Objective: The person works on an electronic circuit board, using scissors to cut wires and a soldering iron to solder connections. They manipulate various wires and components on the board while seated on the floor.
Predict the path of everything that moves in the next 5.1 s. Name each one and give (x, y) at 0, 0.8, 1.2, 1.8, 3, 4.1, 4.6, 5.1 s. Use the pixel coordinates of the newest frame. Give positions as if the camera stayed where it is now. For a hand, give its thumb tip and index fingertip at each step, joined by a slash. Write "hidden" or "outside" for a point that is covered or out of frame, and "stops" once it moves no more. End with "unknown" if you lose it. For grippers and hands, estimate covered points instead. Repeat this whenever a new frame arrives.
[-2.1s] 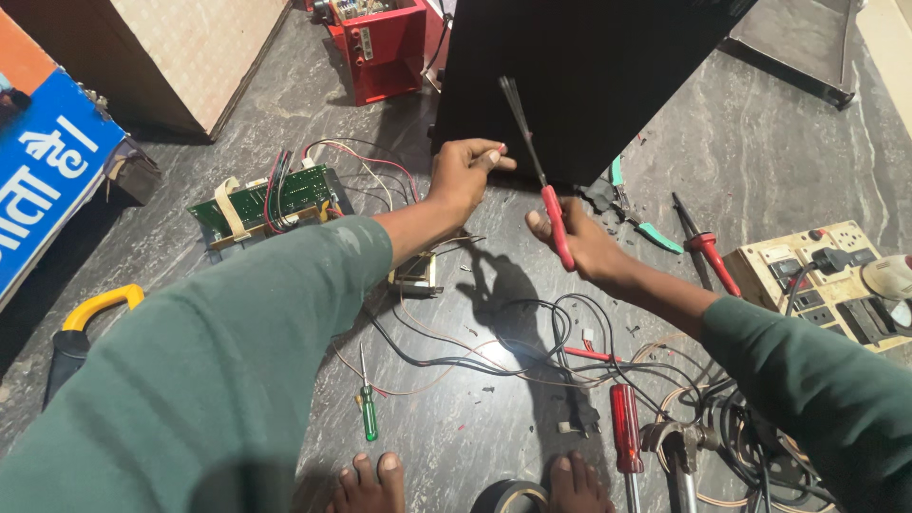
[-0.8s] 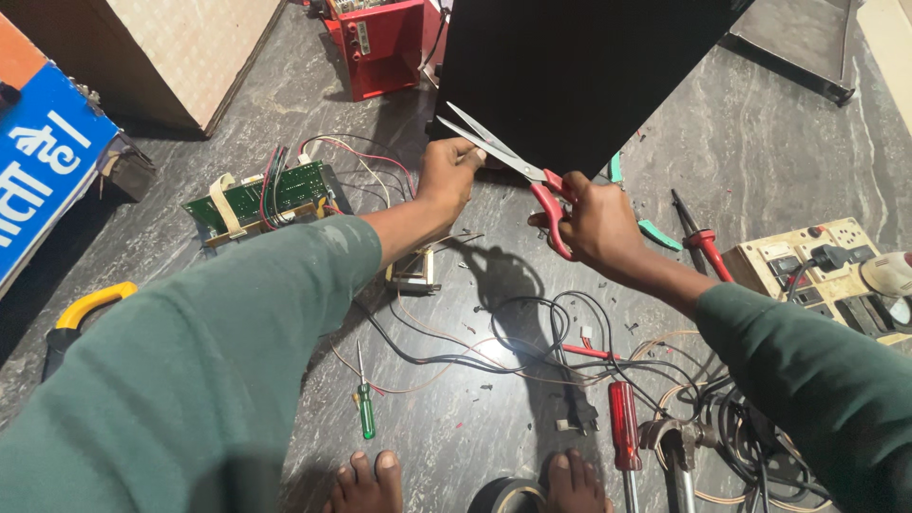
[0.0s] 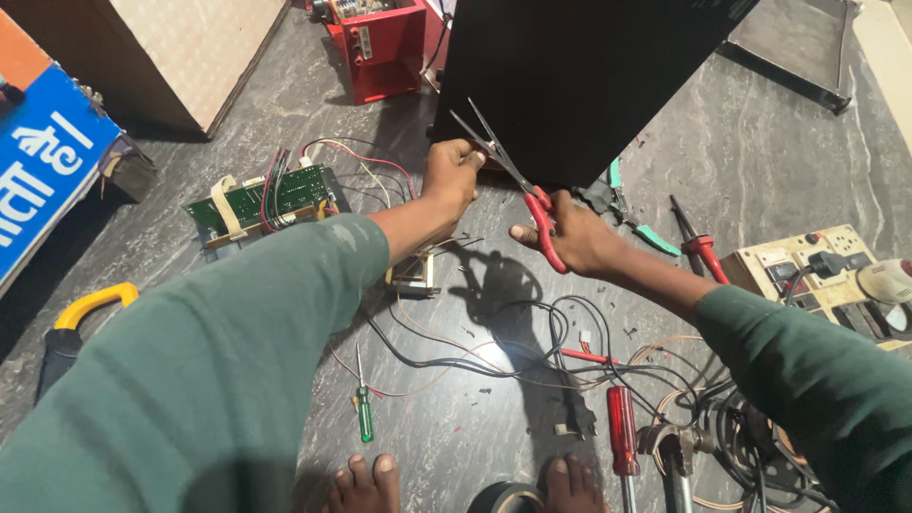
red-handled scissors: (524, 188) (523, 200) (520, 200) (526, 194) (529, 166) (521, 178) stops
left hand: (485, 151)/(496, 156) (486, 162)/(489, 165) (483, 166)/(488, 170) (493, 159)/(495, 167) (483, 135)/(497, 138) (478, 148)/(490, 154) (481, 137)/(493, 135) (485, 150)/(486, 159)
right hand: (511, 230)/(551, 207) (518, 237)/(540, 224) (517, 242)/(536, 225) (512, 232)/(538, 210) (524, 213)/(561, 197) (513, 227)/(553, 208) (521, 216)/(552, 209) (512, 226)/(558, 202)

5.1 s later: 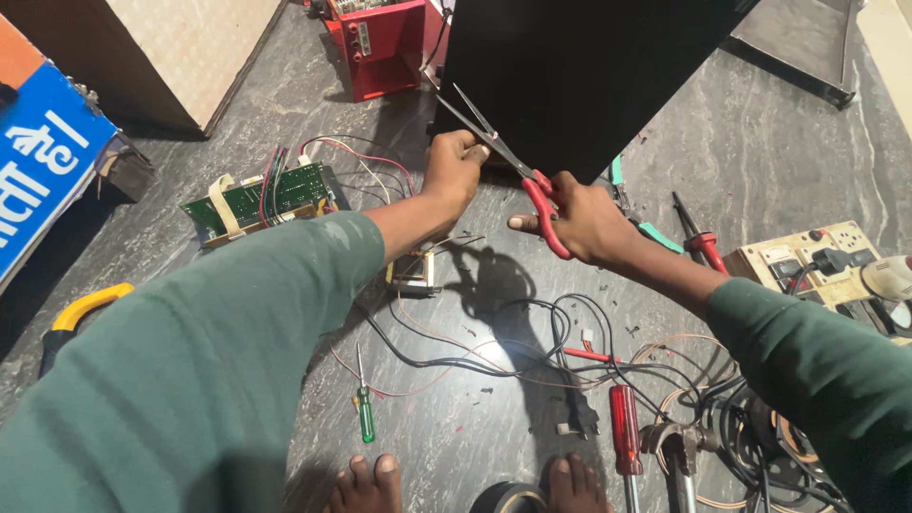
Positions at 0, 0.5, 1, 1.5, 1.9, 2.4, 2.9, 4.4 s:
red-handled scissors: (523, 172) (522, 171) (530, 166) (547, 133) (536, 173) (528, 188) (527, 183) (515, 266)
thin wire with small connector: (484, 145) (478, 142) (483, 146) (514, 165) (497, 142) (494, 146) (484, 163) (511, 173)
left hand: (485, 147)/(487, 156) (479, 143)/(487, 145) (480, 143)/(492, 141) (502, 167)/(514, 164) (493, 152)/(504, 154) (485, 156)/(493, 157) (482, 159)/(484, 161) (505, 178)/(507, 182)
right hand: (514, 224)/(560, 200) (511, 223)/(554, 199) (526, 209)/(562, 193) (550, 150)/(564, 182) (535, 190)/(541, 225) (523, 227)/(539, 215) (517, 231)/(560, 204) (528, 166)/(521, 162)

